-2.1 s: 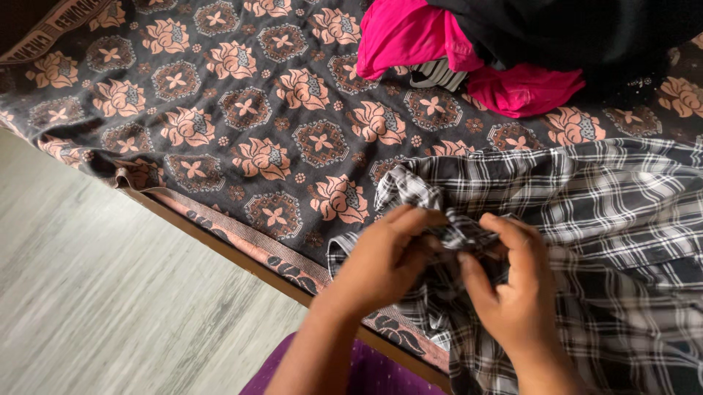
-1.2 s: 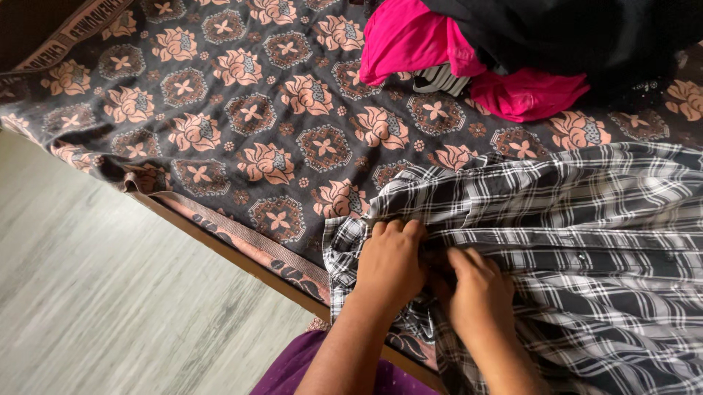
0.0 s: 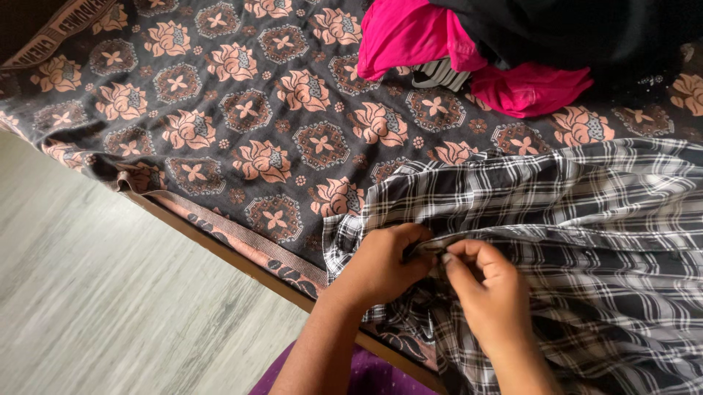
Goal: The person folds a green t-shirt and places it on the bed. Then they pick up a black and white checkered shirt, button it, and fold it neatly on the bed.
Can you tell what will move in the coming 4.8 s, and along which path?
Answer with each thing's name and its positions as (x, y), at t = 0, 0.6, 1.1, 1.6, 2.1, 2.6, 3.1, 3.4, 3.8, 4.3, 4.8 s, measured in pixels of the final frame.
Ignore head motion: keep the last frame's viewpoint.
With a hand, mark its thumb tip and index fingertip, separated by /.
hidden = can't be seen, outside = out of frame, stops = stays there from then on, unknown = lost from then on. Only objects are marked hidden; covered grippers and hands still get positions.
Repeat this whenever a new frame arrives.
left hand: (428, 264)/(428, 238) (440, 244)/(440, 235) (447, 252)/(445, 243) (447, 260)/(444, 247) (453, 254)/(452, 241) (444, 248)/(444, 242) (452, 257)/(447, 246) (448, 250)/(443, 242) (455, 254)/(457, 241) (446, 256)/(441, 245) (440, 245)/(439, 236)
right hand: (448, 259)/(446, 251) (459, 258)/(457, 247) (463, 258)/(461, 252) (464, 259)/(470, 249) (470, 249)/(483, 243) (465, 253)/(482, 244) (466, 256)/(480, 244) (465, 253)/(487, 241) (479, 250)/(494, 245) (459, 256)/(474, 242) (461, 258)/(475, 246)

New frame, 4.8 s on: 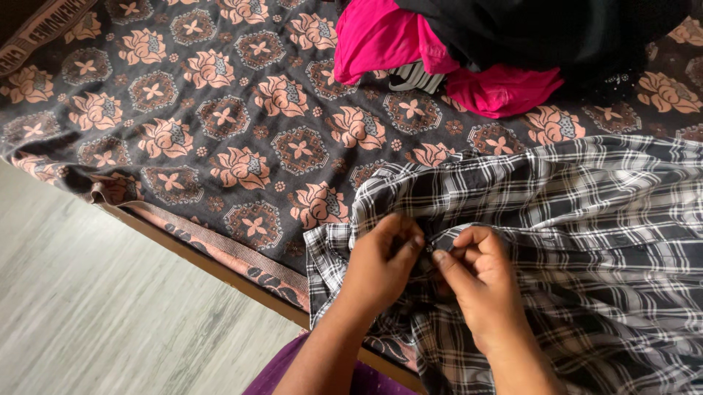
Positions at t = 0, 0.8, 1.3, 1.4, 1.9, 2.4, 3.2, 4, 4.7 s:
black and white checkered shirt: (551, 257) (547, 250) (544, 248) (544, 249) (544, 247) (543, 244) (541, 244) (542, 244) (548, 243)
left hand: (420, 244)/(419, 235) (429, 256)/(422, 236) (396, 250)/(390, 231) (433, 241)/(425, 220) (450, 241)/(446, 234) (449, 237)/(446, 229) (452, 242)/(447, 235) (461, 251)/(457, 235) (458, 228)/(455, 229)
right hand: (442, 255)/(455, 243) (447, 250)/(456, 246) (480, 266)/(489, 259) (472, 270)/(479, 256) (461, 263)/(466, 251) (458, 266)/(466, 254) (470, 251)/(466, 246) (477, 248)/(479, 240) (475, 238)/(497, 225)

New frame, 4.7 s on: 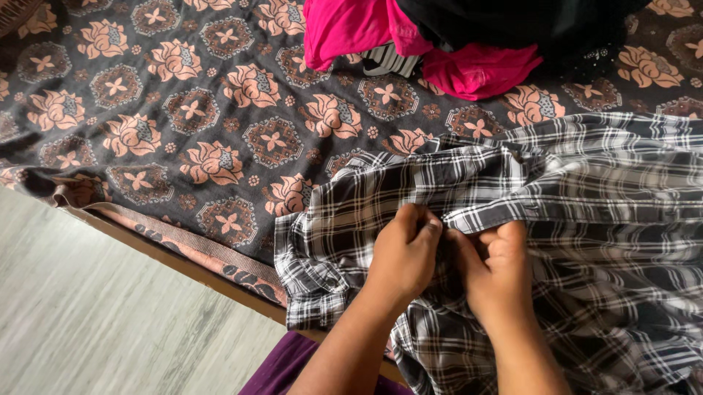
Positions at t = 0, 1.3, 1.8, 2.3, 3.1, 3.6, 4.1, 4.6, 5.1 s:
black and white checkered shirt: (525, 235) (520, 262) (521, 252) (515, 237) (509, 234) stops
left hand: (434, 223)/(432, 224) (324, 263)/(326, 245) (424, 249)/(436, 224) (409, 249)/(408, 218) (406, 239)/(409, 223) (407, 232)/(408, 222) (416, 231)/(414, 220) (419, 228)/(412, 220) (416, 225)/(418, 225)
right hand: (454, 233)/(475, 218) (465, 250)/(470, 245) (458, 255)/(461, 242) (443, 248)/(445, 238) (423, 251)/(432, 236) (423, 248)/(432, 235) (433, 238)/(428, 228) (433, 237)/(427, 225) (430, 239)/(432, 228)

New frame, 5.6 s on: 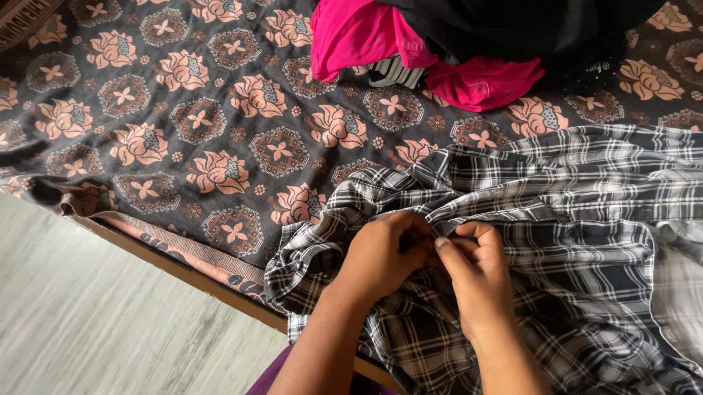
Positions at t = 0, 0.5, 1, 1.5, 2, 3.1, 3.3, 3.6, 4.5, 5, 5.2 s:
left hand: (427, 251)/(424, 232) (429, 239)/(436, 227) (428, 249)/(424, 233) (424, 238)/(420, 231) (420, 245)/(422, 229) (343, 248)/(354, 242) (374, 245)/(377, 220) (444, 251)/(439, 218) (426, 226)/(427, 219) (438, 232)/(435, 220) (436, 233)/(431, 224)
right hand: (442, 243)/(456, 230) (452, 239)/(466, 232) (446, 244)/(457, 232) (438, 247)/(449, 229) (446, 245)/(454, 235) (484, 257)/(488, 248) (493, 237)/(485, 239) (488, 237)/(482, 231) (454, 249)/(456, 241) (446, 252)/(454, 238) (448, 243)/(448, 232)

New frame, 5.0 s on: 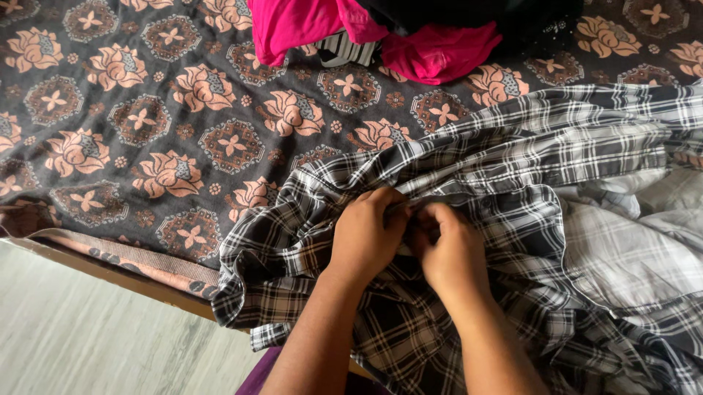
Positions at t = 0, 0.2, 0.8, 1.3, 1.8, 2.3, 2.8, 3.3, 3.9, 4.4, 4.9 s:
left hand: (404, 211)/(400, 199) (402, 212)/(397, 203) (405, 213)/(398, 204) (402, 204)/(400, 212) (414, 224)/(404, 215) (417, 234)/(404, 206) (416, 230)/(408, 204) (401, 206)/(399, 205) (407, 216)/(408, 215) (395, 219)/(406, 219) (394, 217)/(394, 214)
right hand: (415, 230)/(423, 215) (416, 221)/(415, 209) (418, 216)/(415, 210) (420, 216)/(412, 215) (424, 214)/(432, 200) (429, 211)/(441, 192) (431, 206)/(440, 190) (420, 215)/(418, 205) (423, 221)/(420, 213) (410, 219)/(418, 217) (416, 218)/(410, 202)

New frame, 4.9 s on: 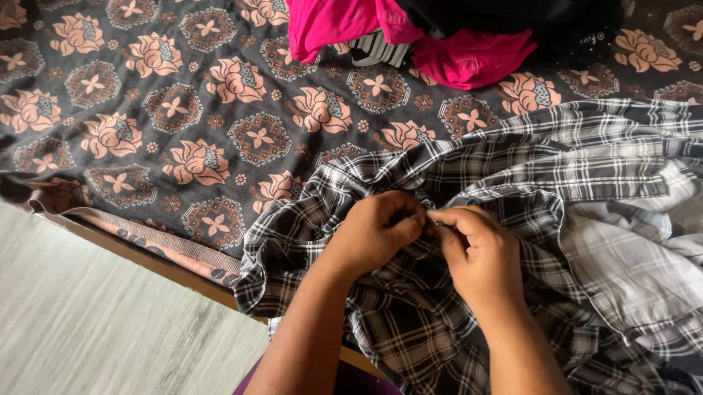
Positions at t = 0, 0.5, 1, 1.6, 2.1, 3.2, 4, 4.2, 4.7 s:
black and white checkered shirt: (500, 227) (500, 226) (500, 227) (492, 229) (490, 228) (508, 252) (523, 259) (526, 263) (525, 271)
left hand: (418, 223)/(417, 220) (428, 222)/(435, 213) (424, 221)/(425, 225) (382, 259)/(381, 223) (438, 235)/(423, 198) (421, 270)/(393, 218) (396, 280)/(410, 237) stops
right hand: (440, 225)/(436, 209) (451, 222)/(456, 216) (446, 224)/(450, 219) (480, 230)/(507, 205) (478, 258)/(484, 261) (505, 221)/(512, 196) (628, 204)/(630, 187) (695, 193)/(698, 169) (649, 274)/(646, 251)

